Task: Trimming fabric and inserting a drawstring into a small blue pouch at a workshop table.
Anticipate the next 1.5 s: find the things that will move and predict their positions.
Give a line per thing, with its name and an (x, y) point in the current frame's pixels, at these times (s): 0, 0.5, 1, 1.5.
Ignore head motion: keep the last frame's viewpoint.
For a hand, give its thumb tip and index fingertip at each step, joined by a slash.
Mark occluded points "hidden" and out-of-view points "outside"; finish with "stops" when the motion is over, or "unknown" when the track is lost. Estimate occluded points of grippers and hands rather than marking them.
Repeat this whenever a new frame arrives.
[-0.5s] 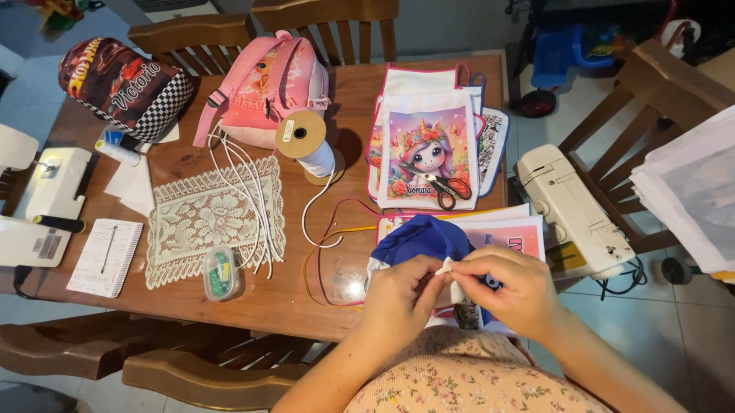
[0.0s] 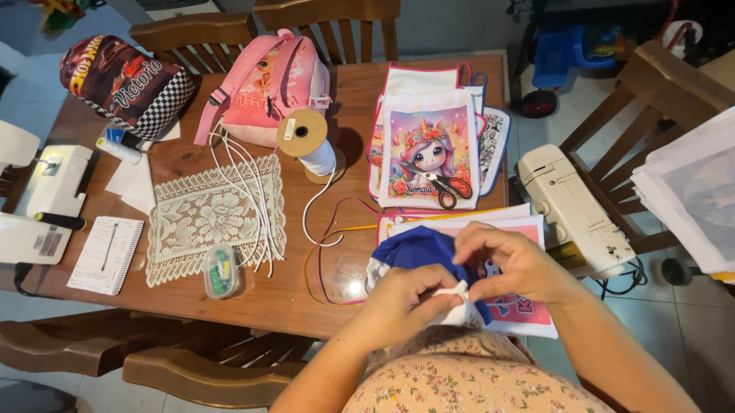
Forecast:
blue and white fabric pouch: (427, 268) (452, 290) stops
left hand: (459, 299)/(453, 299) (453, 307)/(444, 300) (450, 342)/(437, 307) (450, 327)/(444, 313)
right hand: (468, 297)/(458, 263) (469, 311)/(466, 300) (457, 334)/(443, 322) (458, 326)/(450, 313)

